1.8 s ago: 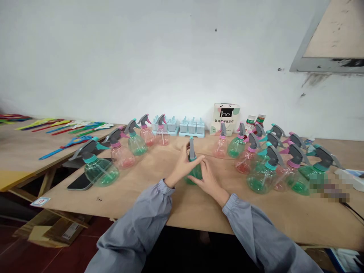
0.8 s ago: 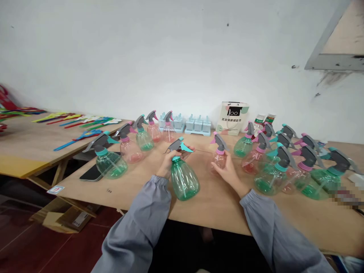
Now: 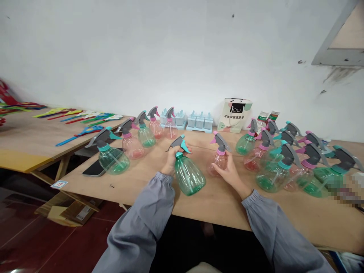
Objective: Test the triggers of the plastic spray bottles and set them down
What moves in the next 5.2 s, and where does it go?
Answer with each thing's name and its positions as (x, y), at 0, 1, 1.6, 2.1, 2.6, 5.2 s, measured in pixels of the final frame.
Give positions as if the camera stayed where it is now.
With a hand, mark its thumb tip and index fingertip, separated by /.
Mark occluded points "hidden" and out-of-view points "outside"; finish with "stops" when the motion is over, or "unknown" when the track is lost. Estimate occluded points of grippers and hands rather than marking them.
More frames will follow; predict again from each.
green spray bottle with teal collar: (187, 170) (186, 167) (160, 146) (160, 141) (161, 134) (162, 134)
pink spray bottle: (218, 159) (219, 159) (219, 158) (219, 159) (219, 159) (195, 165)
green spray bottle with teal collar: (275, 173) (275, 173) (275, 173) (275, 173) (275, 173) (220, 156)
left hand: (183, 150)/(186, 145) (183, 147)/(185, 144) (167, 132)/(162, 131) (166, 144)/(156, 137) (167, 134)/(148, 127) (192, 149)/(194, 147)
right hand: (212, 163)/(220, 152) (212, 164)/(220, 152) (212, 164)/(220, 152) (212, 164)/(219, 152) (211, 164)/(219, 152) (216, 154)/(223, 145)

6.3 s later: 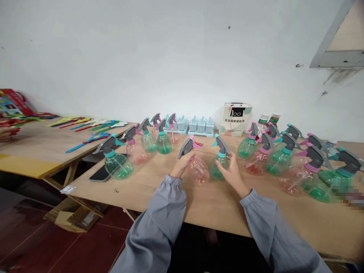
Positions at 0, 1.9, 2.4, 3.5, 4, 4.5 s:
pink spray bottle: (197, 165) (154, 151) stops
green spray bottle with teal collar: (220, 163) (219, 164) (208, 170) (198, 171) (194, 171) (192, 172)
pink spray bottle: (259, 159) (259, 159) (259, 159) (225, 168) stops
left hand: (196, 153)/(197, 148) (153, 141)/(132, 130) (222, 156)/(212, 141) (193, 154)/(197, 147) (190, 153)/(192, 150) (187, 152)/(190, 148)
right hand: (216, 161)/(223, 152) (215, 161)/(223, 152) (215, 167)/(211, 159) (222, 163)/(225, 156) stops

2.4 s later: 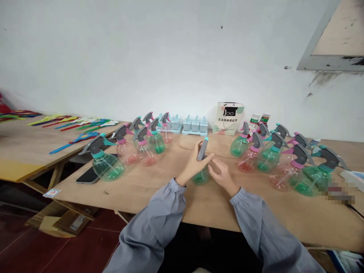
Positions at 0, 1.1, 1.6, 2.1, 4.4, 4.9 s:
green spray bottle with teal collar: (201, 168) (190, 170) (187, 171) (185, 171) (132, 167) (132, 167)
pink spray bottle: (250, 157) (217, 166) (218, 165) (218, 165) (219, 165) (209, 168)
left hand: (214, 155)/(204, 140) (185, 154)/(189, 147) (182, 153)/(185, 149) (180, 151)/(183, 147) unknown
right hand: (207, 166)/(203, 158) (214, 161)/(218, 155) (216, 159)/(220, 156) (215, 161)/(219, 155) (215, 161)/(219, 155) (206, 170)/(208, 157)

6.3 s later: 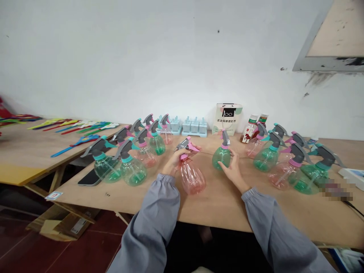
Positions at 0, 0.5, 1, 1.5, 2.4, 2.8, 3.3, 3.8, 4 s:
pink spray bottle: (191, 172) (190, 175) (190, 170) (189, 172) (185, 158) (184, 156) (180, 143) (182, 132) (182, 133)
green spray bottle with pink collar: (222, 155) (216, 157) (216, 157) (215, 157) (215, 157) (215, 158) (214, 158) stops
left hand: (190, 152)/(193, 147) (189, 154)/(192, 149) (186, 151)/(188, 146) (186, 151)/(188, 148) (192, 147)/(190, 143) (193, 155)/(183, 143) (186, 146)/(175, 139) (188, 137)/(177, 131) (189, 139)/(180, 135)
right hand: (219, 161)/(228, 149) (214, 165)/(223, 152) (214, 165)/(222, 152) (214, 166)/(222, 152) (214, 166)/(222, 152) (214, 165)/(222, 152) (213, 165)/(221, 152) (211, 166)/(219, 152) (210, 167)/(217, 152)

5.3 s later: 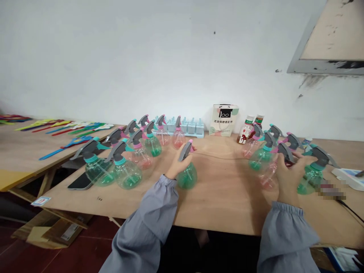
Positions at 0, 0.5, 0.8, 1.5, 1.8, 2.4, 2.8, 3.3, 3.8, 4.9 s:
green spray bottle with pink collar: (187, 170) (188, 173) (186, 175) (187, 174) (188, 174) (183, 168) (173, 163) (171, 159) (173, 145) (173, 145)
pink spray bottle: hidden (226, 163) (223, 164) (220, 162) (219, 162) (220, 162) (219, 162) (219, 163) (219, 162) (194, 166)
left hand: (193, 155)/(196, 145) (191, 154)/(196, 147) (185, 157)/(188, 154) (183, 155)/(186, 153) (183, 155)/(187, 152) (180, 151)/(181, 151) (179, 146)/(179, 144) (175, 158)/(168, 150) (178, 145)/(168, 138) (195, 147)/(193, 141)

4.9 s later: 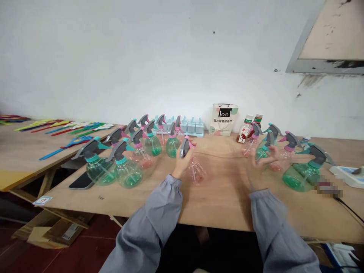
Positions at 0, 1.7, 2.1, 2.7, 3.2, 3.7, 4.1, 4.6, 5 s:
pink spray bottle: (194, 165) hidden (191, 175) (176, 166) (164, 158) stops
green spray bottle with teal collar: (263, 155) (220, 159) (220, 160) (220, 160) (220, 160) (220, 160) (211, 163) (197, 168) (194, 176)
right hand: (248, 152)/(251, 141) (216, 159)/(224, 149) (216, 159)/(224, 150) (216, 159)/(223, 150) (216, 159)/(223, 150) (216, 159)/(223, 150) (206, 169)/(213, 153) (232, 152)/(240, 143) unknown

